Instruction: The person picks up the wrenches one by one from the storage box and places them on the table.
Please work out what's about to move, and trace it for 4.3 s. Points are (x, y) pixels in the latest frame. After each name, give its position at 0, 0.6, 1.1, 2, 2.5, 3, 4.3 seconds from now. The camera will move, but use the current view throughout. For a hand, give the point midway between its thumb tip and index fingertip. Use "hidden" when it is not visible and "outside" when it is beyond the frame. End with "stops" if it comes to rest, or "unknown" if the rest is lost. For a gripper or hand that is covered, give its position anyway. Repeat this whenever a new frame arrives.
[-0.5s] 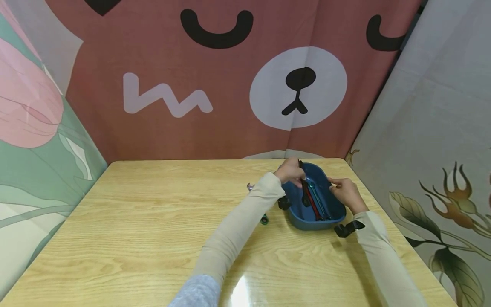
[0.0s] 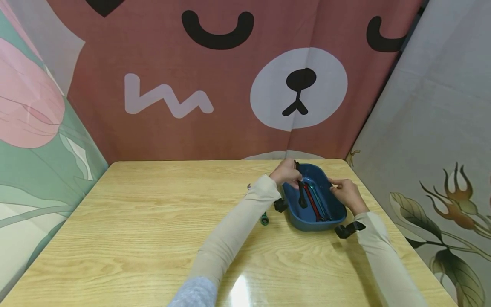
black wrench: (300, 185) (296, 185) (293, 185) (287, 185) (284, 186) (280, 186) (268, 188)
left hand: (302, 176) (296, 175) (295, 173) (289, 173) (286, 173) (283, 173) (270, 175)

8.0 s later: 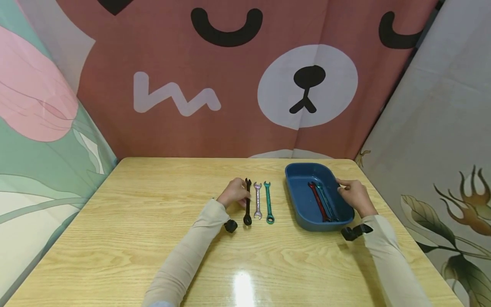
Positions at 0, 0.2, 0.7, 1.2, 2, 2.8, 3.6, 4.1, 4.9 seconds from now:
black wrench: (248, 202) (247, 202) (245, 203) (246, 203) (242, 202) (243, 202) (241, 191) stops
left hand: (251, 192) (250, 192) (249, 192) (247, 195) (249, 194) (249, 194) (254, 182) (261, 178) (273, 173)

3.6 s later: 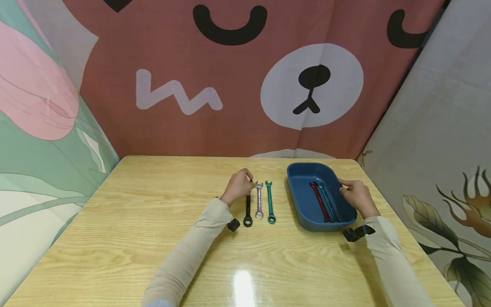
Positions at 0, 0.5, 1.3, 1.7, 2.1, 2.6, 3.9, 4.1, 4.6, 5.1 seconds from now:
left hand: (257, 182) (263, 177) (276, 173) (279, 171) (285, 170) (290, 169) (304, 170) (305, 171) (308, 174) (311, 176)

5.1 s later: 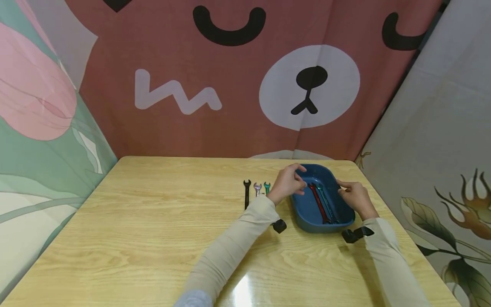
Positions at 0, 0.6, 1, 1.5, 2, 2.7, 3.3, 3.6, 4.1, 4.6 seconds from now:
left hand: (310, 178) (312, 179) (312, 179) (314, 180) (316, 183) (319, 185) (321, 188) (322, 188) (325, 187) (330, 185)

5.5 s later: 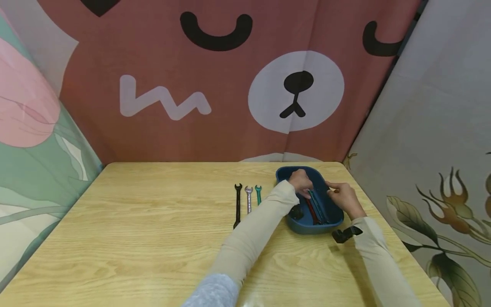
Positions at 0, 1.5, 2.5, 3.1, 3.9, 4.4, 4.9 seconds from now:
red wrench: (310, 206) (303, 207) hidden hidden hidden (301, 198) (301, 196)
left hand: (315, 187) (307, 192) stops

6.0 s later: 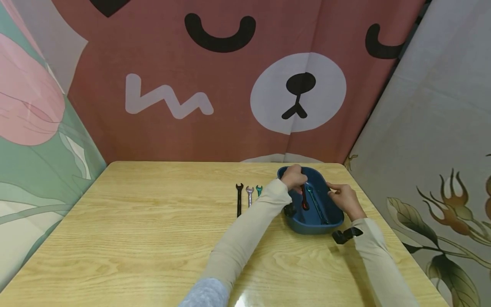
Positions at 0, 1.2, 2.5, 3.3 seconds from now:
red wrench: (303, 190) (297, 186) (289, 184) (283, 183)
left hand: (307, 179) (298, 177) (292, 178) (283, 176)

